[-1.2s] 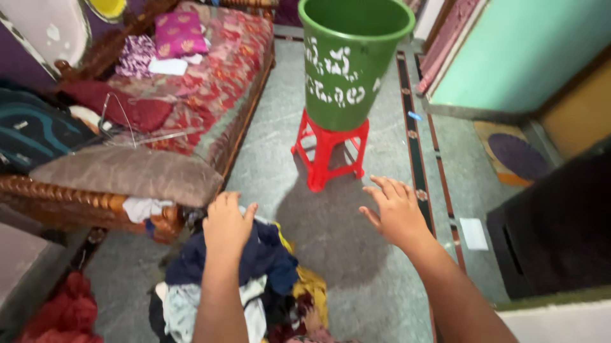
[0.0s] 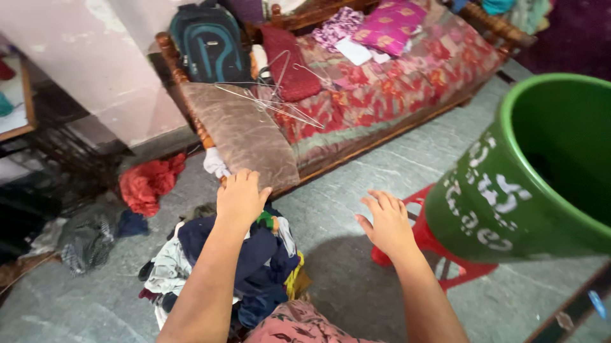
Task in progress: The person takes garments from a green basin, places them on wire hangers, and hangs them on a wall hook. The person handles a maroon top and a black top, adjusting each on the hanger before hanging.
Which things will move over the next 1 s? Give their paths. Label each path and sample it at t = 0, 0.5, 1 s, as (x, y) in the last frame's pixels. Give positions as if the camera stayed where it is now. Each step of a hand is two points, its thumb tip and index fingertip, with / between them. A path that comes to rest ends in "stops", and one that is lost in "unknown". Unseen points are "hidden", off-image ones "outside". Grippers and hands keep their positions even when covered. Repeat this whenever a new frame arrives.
left hand: (269, 192)/(257, 176) (253, 147)/(238, 138) (289, 101)/(275, 97)
right hand: (358, 217)/(364, 200) (336, 141)/(338, 124) (357, 94)/(356, 81)

